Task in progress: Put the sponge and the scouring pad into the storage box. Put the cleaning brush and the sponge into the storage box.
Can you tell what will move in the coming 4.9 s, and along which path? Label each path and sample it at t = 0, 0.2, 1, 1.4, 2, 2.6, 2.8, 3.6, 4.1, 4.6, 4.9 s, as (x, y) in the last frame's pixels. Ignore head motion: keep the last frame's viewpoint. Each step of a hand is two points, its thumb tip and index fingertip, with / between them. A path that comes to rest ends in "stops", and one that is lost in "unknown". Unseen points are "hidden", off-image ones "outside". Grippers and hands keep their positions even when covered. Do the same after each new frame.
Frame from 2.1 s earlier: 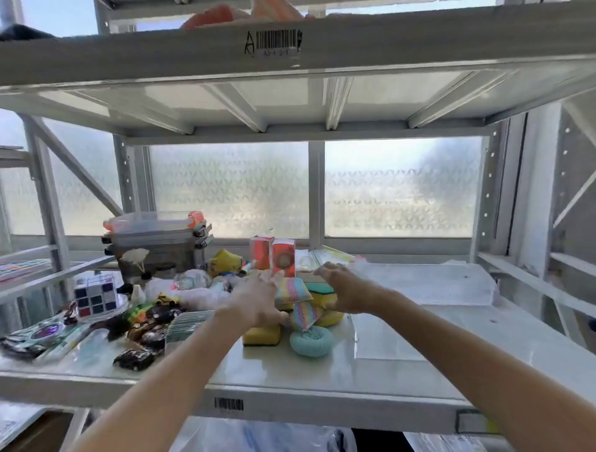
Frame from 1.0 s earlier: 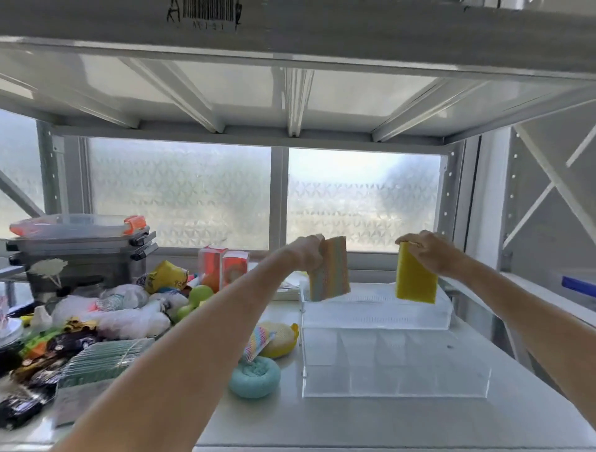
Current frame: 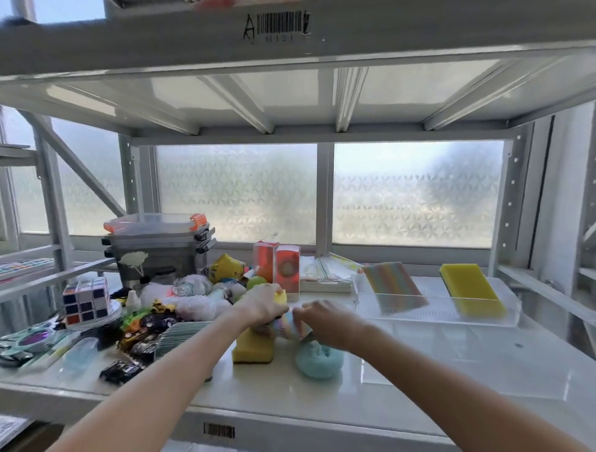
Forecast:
rainbow striped scouring pad: (289, 325) (292, 304) (393, 280) stops
yellow rectangular sponge: (279, 297) (279, 262) (438, 237) (477, 269) (453, 267) (449, 273) stops
teal round sponge: (319, 360) (319, 360) (319, 360) (319, 360) (319, 360) (319, 360) (310, 361) (385, 323) (383, 332) (385, 345) (385, 345)
wavy yellow and dark green sponge: (253, 346) (253, 346) (253, 346) (253, 346) (253, 346) (260, 346) (262, 341) (271, 293) (266, 292) (272, 306) (317, 289)
left hand: (288, 304)/(281, 291) (290, 273)/(276, 252) (448, 251)/(432, 233) (510, 287)/(462, 268) (461, 285)/(439, 264) (269, 371)/(264, 343) (255, 360)/(261, 337) (266, 296)/(264, 281) (269, 280)/(270, 272) (284, 284)/(271, 284) (325, 264)/(318, 261)
right hand: (314, 325)/(301, 315) (327, 291)/(317, 291) (434, 292)/(425, 295) (503, 298)/(497, 301) (519, 320)/(515, 319) (344, 363)/(332, 341) (323, 370)/(313, 347) (376, 308)/(387, 311) (362, 314)/(376, 309) (360, 315)/(380, 323) (348, 303)/(354, 302)

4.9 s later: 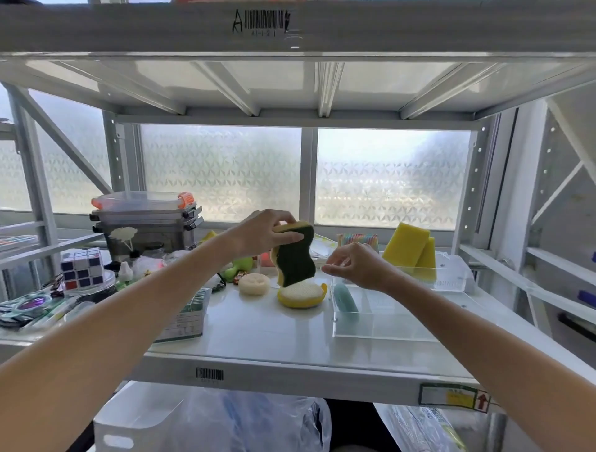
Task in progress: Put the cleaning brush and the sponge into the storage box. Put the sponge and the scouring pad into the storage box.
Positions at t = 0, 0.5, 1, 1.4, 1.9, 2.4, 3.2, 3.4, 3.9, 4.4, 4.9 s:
wavy yellow and dark green sponge: (294, 253) (284, 255) (390, 251) (404, 282) (385, 296) (393, 301) stops
peach round sponge: (254, 283) (254, 283) (254, 283) (254, 283) (254, 283) (255, 285) (412, 236) (445, 275) (413, 298) (419, 316) (418, 313)
round yellow and grey scrubber: (301, 294) (301, 294) (301, 294) (301, 294) (301, 294) (299, 296) (472, 269) (489, 281) (463, 294) (454, 309) (451, 310)
left hand: (303, 235)/(297, 233) (295, 239)/(290, 234) (394, 239)/(392, 231) (412, 265)/(404, 254) (390, 276)/(376, 268) (247, 293)/(246, 281) (412, 231)/(402, 219) (447, 261)/(442, 253) (415, 277)/(416, 266) (427, 289)/(415, 287) (400, 240)/(382, 232)
right hand: (322, 270)/(328, 270) (329, 283)/(334, 272) (398, 270)/(399, 245) (427, 281)/(425, 261) (439, 292)/(441, 277) (301, 293)/(296, 279) (475, 254)/(484, 259) (492, 265)/(499, 267) (467, 270)/(465, 263) (451, 285)/(454, 281) (431, 255)/(436, 235)

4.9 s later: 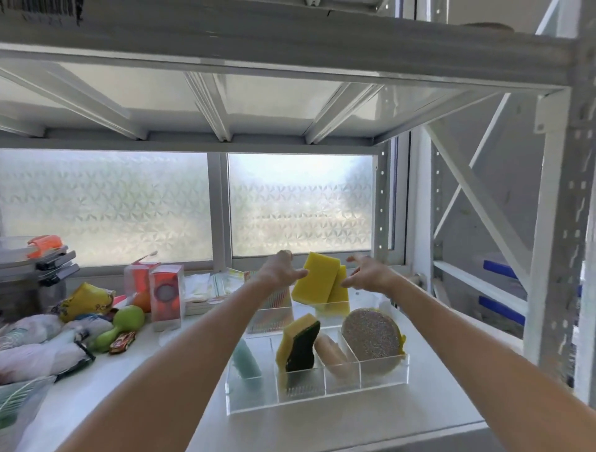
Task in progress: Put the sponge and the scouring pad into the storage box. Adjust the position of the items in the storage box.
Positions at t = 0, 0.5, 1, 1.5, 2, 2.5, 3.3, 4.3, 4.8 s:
rainbow striped scouring pad: (275, 309) (275, 309) (275, 309) (275, 309) (275, 309) (275, 309) (269, 297) stops
yellow rectangular sponge: (316, 278) (328, 278) (330, 277) (338, 289) (338, 288) (329, 293) stops
left hand: (308, 273)/(291, 265) (332, 283)/(315, 281) (322, 269)/(321, 276) (330, 272)/(329, 284) (331, 277)/(318, 276) (262, 254)/(256, 260) (253, 292)/(248, 274) (245, 278)/(244, 271) (254, 345)/(244, 338)
right hand: (341, 287)/(347, 263) (341, 262)/(332, 268) (330, 273)/(334, 271) (337, 275)/(342, 277) (338, 275)/(343, 280) (307, 268)/(313, 256) (276, 307)/(283, 270) (294, 329)/(283, 309) (293, 321)/(285, 315)

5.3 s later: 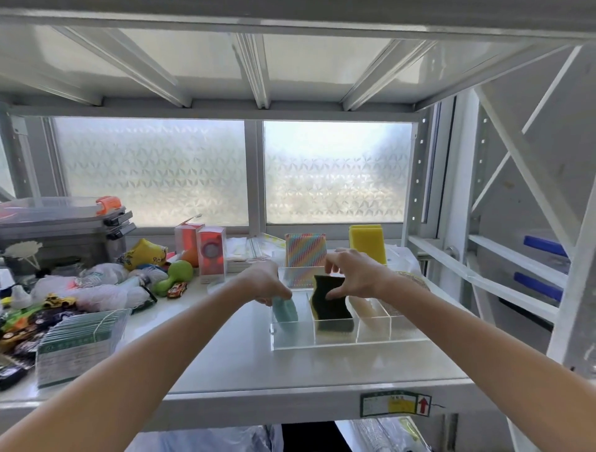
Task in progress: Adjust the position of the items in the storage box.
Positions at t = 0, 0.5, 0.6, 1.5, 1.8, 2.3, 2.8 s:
round yellow and grey scrubber: (410, 289) (410, 289) (410, 289) (403, 299) stops
right hand: (325, 296)/(327, 274) (374, 313)/(351, 291) (369, 311)/(356, 290) (403, 294)/(400, 272) (406, 298)/(405, 277) (402, 300)/(403, 277) (402, 297)/(408, 274)

